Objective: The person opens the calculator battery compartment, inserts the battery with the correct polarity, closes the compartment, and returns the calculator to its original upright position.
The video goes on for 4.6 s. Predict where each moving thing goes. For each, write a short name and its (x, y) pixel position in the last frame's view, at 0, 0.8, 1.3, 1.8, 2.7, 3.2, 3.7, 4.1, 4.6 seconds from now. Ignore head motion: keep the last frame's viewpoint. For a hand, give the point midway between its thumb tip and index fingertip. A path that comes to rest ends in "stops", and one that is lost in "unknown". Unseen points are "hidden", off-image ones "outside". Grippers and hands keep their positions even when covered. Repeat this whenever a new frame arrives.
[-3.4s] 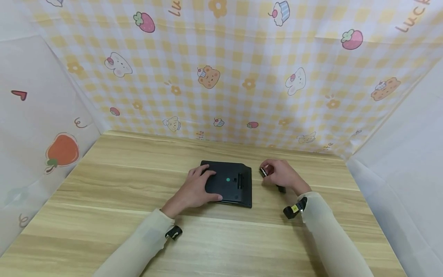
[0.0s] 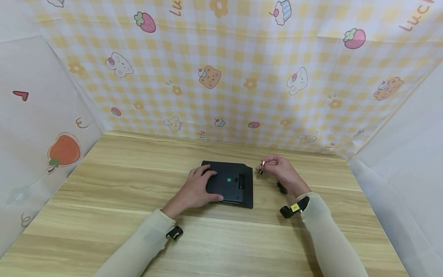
black and gold battery: (262, 168) (260, 167) (256, 169) (250, 171) (244, 174) (242, 177) stops
right hand: (260, 165) (258, 165) (255, 166) (248, 169) (241, 172) stops

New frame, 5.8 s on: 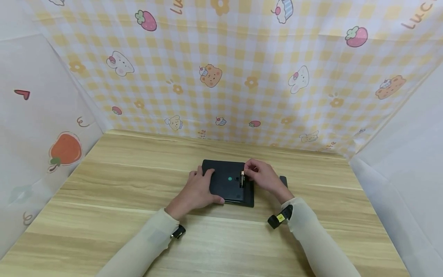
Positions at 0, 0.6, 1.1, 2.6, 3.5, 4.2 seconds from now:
right hand: (242, 172) (242, 172) (242, 173) (241, 176) (243, 179) (254, 175)

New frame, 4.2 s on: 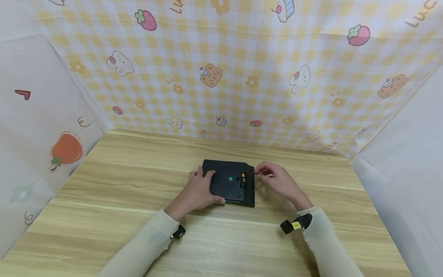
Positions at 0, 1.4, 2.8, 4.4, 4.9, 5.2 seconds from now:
black plastic battery cover: hidden (284, 184) (284, 183) (274, 180) (267, 179) (263, 178)
right hand: (255, 175) (281, 182) (278, 186) (270, 181) (264, 181) (259, 180)

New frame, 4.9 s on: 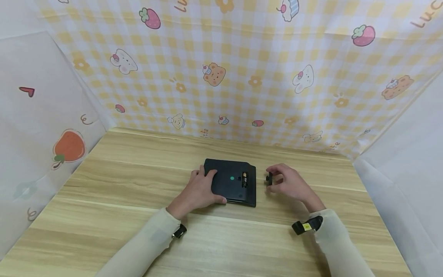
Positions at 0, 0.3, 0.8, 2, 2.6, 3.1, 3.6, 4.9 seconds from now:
black plastic battery cover: (269, 178) (265, 177) (259, 178) (250, 177) (248, 178) (246, 179) stops
right hand: (266, 180) (261, 180) (256, 182) (246, 180) (243, 181) (241, 182) stops

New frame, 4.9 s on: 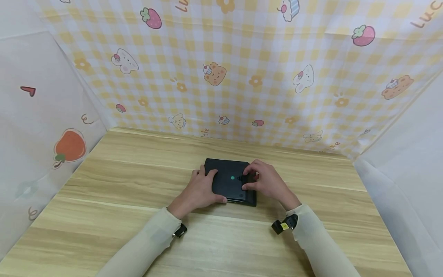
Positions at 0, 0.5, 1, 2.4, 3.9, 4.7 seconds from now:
right hand: (241, 183) (241, 183) (240, 185) (240, 185) (240, 185) (247, 175)

